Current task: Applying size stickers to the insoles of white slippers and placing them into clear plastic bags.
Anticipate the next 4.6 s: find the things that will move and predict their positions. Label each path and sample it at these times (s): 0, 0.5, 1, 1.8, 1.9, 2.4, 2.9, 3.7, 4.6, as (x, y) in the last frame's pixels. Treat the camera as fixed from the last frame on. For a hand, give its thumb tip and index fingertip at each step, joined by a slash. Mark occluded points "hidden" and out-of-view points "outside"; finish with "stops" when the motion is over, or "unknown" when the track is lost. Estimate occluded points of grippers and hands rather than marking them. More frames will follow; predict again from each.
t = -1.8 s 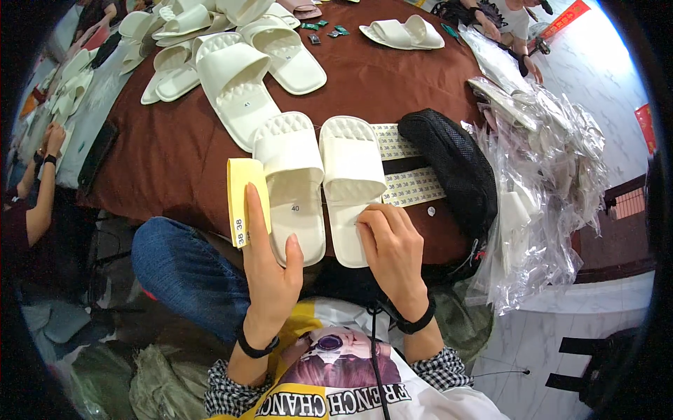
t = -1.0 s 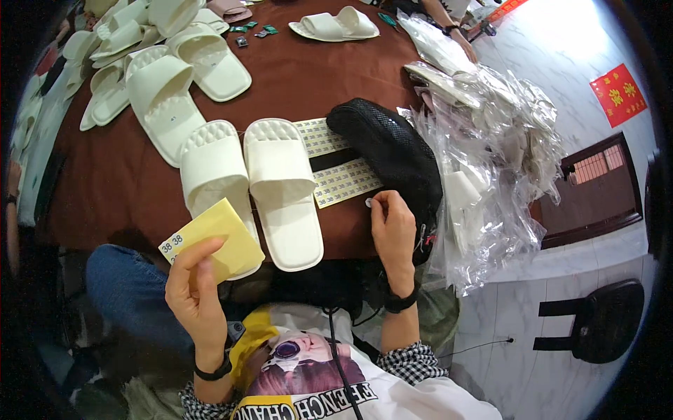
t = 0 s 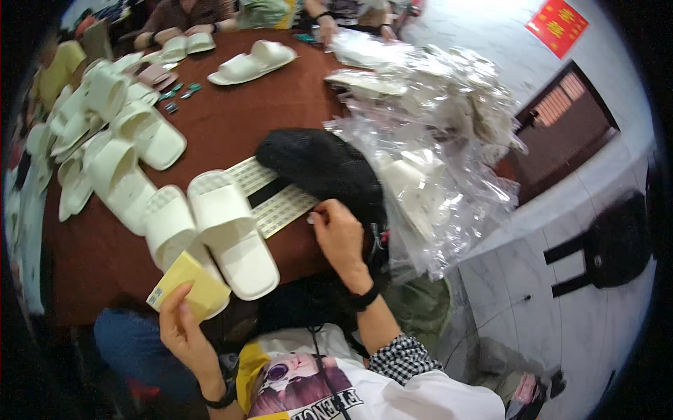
yellow size sticker sheet: (189, 287) (178, 281) (173, 282) (207, 283) (206, 285) (323, 263) (406, 244) (391, 273) (340, 101)
clear plastic bag: hidden hidden (487, 189) (476, 180) (476, 176) (452, 152) (356, 182) (412, 168) (401, 200)
left hand: (181, 303)/(185, 288) (175, 298)/(178, 281) (161, 296)/(162, 276) (203, 297)/(196, 280) (201, 299)/(196, 284) (314, 282)/(322, 259) (420, 265)/(419, 234) (392, 240)/(396, 269) (355, 85)/(338, 103)
right hand: (315, 213)/(322, 209) (333, 211)/(336, 204) (527, 210)/(526, 203) (500, 209)/(497, 213) (503, 203)/(500, 206) (483, 223)/(479, 200) (436, 240)/(432, 237) (494, 184)/(493, 182) (490, 205)/(492, 202)

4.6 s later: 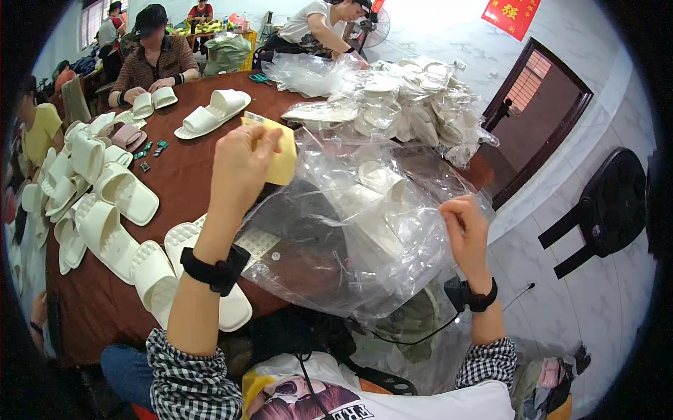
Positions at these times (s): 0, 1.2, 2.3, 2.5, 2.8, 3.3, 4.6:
yellow size sticker sheet: (271, 148) (289, 109) (379, 199) (368, 198) (384, 209) (390, 219) (388, 217)
clear plastic bag: (352, 226) (379, 174) (386, 188) (375, 190) (386, 202) (380, 200) (372, 195)
clear plastic bag: hidden hidden (474, 191) (474, 191) (474, 191) (484, 175) (388, 188)
left hand: (280, 131)/(272, 149) (304, 167)/(303, 107) (366, 223)/(373, 215) (358, 221)/(361, 213) (359, 238)/(379, 220) (377, 247)/(384, 236) (384, 242)/(395, 229)
right hand: (443, 212)/(443, 209) (456, 188)/(456, 187) (405, 257)/(402, 251) (394, 273)/(394, 270) (497, 207)/(500, 203) (517, 187)/(512, 189) (401, 277)/(421, 239)

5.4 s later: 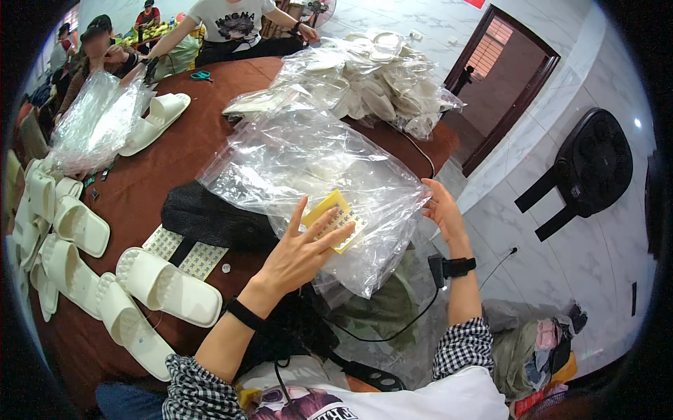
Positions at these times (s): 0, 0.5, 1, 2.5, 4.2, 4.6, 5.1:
yellow size sticker sheet: (334, 220) (346, 231) (345, 235) (299, 153) (351, 230) (325, 272) (129, 339)
clear plastic bag: (316, 189) (320, 191) (311, 189) (277, 136) (322, 194) (308, 207) (308, 207)
clear plastic bag: (321, 184) (324, 185) (310, 185) (282, 130) (325, 189) (312, 200) (312, 200)
left hand: (327, 253)/(337, 244) (338, 264)/(350, 256) (336, 265)/(353, 259) (290, 177)/(301, 160) (341, 252)/(361, 242) (327, 309)/(331, 285) (174, 354)/(128, 333)
right hand: (430, 183)/(423, 183) (423, 178)/(422, 181) (384, 133)/(384, 137) (352, 192)/(354, 176) (375, 176)/(367, 160) (379, 182)/(377, 152) (236, 323)/(214, 301)

